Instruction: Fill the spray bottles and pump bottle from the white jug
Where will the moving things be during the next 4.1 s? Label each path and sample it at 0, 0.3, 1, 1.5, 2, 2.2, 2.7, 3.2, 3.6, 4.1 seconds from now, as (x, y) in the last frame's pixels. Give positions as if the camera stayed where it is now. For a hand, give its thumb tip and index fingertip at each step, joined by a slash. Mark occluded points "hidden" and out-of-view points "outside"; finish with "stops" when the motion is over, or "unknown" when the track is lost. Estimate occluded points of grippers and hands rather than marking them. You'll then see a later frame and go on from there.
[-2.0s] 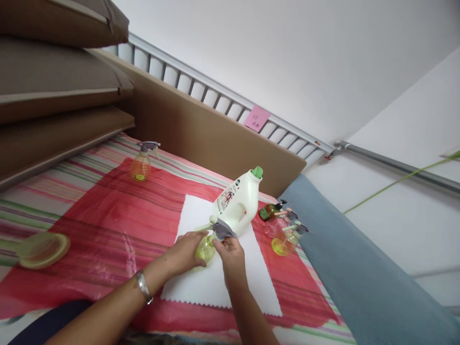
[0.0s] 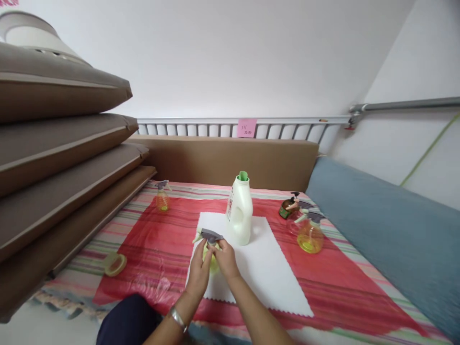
yellow spray bottle with gray trigger head: (211, 257) (211, 255) (211, 256) (212, 257) (212, 256) (210, 257) (208, 258) (210, 258) (211, 252) (301, 252)
left hand: (210, 249)/(207, 239) (213, 241)/(211, 235) (217, 245)/(214, 236) (217, 244)/(215, 235) (217, 243)/(213, 234) (216, 245)/(216, 238) (216, 246)/(217, 239) (217, 246)/(216, 237) (209, 254)/(206, 240) (196, 270)/(198, 261)
right hand: (209, 244)/(209, 238) (213, 245)/(209, 237) (210, 237)/(210, 236) (208, 238)/(208, 237) (209, 237)/(209, 237) (211, 238)/(211, 238) (212, 238)/(212, 238) (212, 238)/(213, 239) (212, 235)/(214, 234) (306, 227)/(309, 229)

